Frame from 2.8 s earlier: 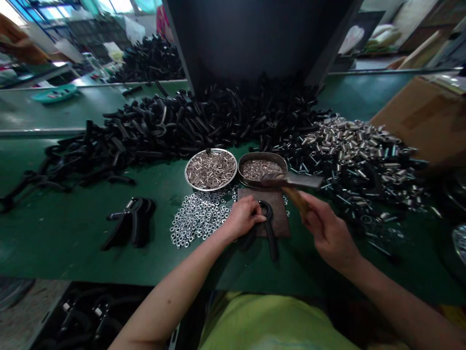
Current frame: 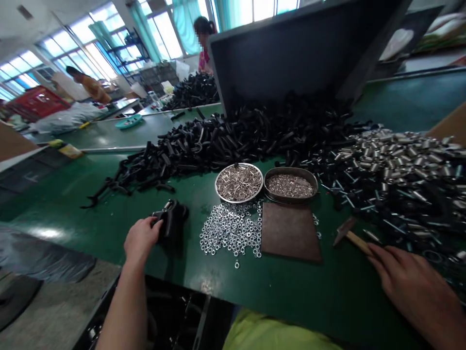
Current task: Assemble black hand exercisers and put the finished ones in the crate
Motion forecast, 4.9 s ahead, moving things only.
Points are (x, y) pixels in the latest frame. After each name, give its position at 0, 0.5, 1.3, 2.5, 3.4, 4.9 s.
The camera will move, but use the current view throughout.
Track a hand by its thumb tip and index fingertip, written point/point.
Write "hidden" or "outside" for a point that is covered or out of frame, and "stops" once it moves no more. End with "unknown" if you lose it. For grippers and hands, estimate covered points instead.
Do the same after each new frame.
hammer with wooden handle: (372, 269) (409, 282) stops
black plastic exerciser handle: hidden hidden (248, 156) (237, 217) (239, 224) (270, 243)
small metal spring: hidden hidden hidden hidden (394, 186) (317, 236)
left hand: (162, 218)/(158, 219) (247, 161)/(248, 158) (248, 155)/(249, 157) (232, 218)/(235, 219) (231, 223)/(239, 222) (298, 249)/(292, 242)

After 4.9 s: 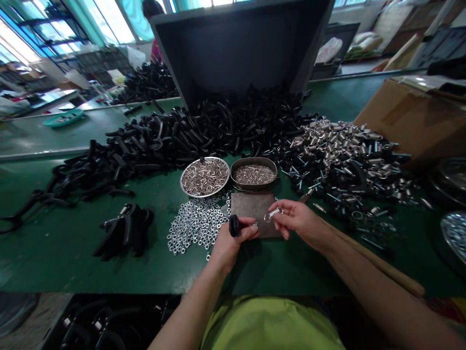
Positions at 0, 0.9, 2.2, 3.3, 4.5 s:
black plastic exerciser handle: (234, 227) (243, 235) (240, 233) (226, 249) (244, 252)
small metal spring: (273, 213) (266, 215) (251, 221) (228, 217) (242, 221)
left hand: (258, 227)/(254, 223) (259, 231)/(257, 233) (255, 231)/(248, 232) (226, 227)/(235, 236) (247, 225)/(256, 236)
right hand: (272, 212)/(271, 210) (260, 219)/(261, 214) (247, 226)/(245, 221) (240, 206)/(241, 210) (361, 210)/(358, 213)

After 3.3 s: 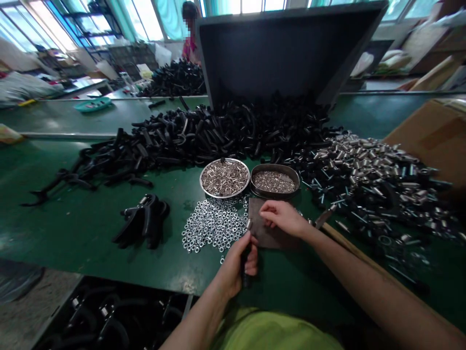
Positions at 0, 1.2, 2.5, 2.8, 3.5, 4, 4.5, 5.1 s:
black plastic exerciser handle: (246, 258) (264, 264) (254, 247) (264, 253) (256, 247) (254, 231) (264, 234) (264, 235)
small metal spring: (250, 225) (263, 230) (251, 218) (254, 221) (252, 220) (261, 206) (270, 218) (270, 220)
black adjustment knob with screw: hidden (395, 230) (320, 193) (272, 234) (268, 238) (266, 223) hidden hidden
left hand: (249, 234)/(255, 245) (270, 236)/(275, 247) (248, 219)/(259, 233) (258, 226)/(262, 236) (258, 230)/(259, 237) (267, 229)/(249, 220) (272, 245)/(261, 226) (272, 247)/(262, 225)
right hand: (260, 213)/(260, 218) (391, 236)/(387, 239) (321, 202)/(318, 198) (285, 240)/(275, 237) (273, 241)/(267, 230) (272, 221)/(267, 225) (241, 183)/(239, 187) (239, 179)/(235, 182)

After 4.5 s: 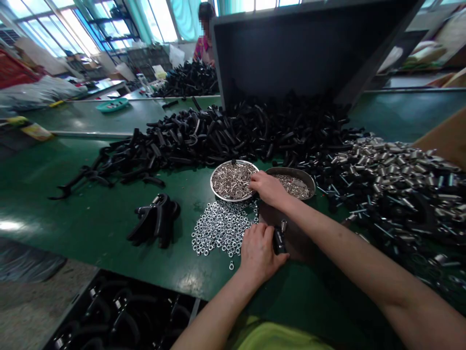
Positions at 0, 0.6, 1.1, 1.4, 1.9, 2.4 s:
right hand: (254, 186)/(251, 191) (253, 182)/(248, 185) (281, 224)/(282, 228) (278, 223)/(281, 230) (287, 200)/(282, 202) (279, 187)/(278, 185)

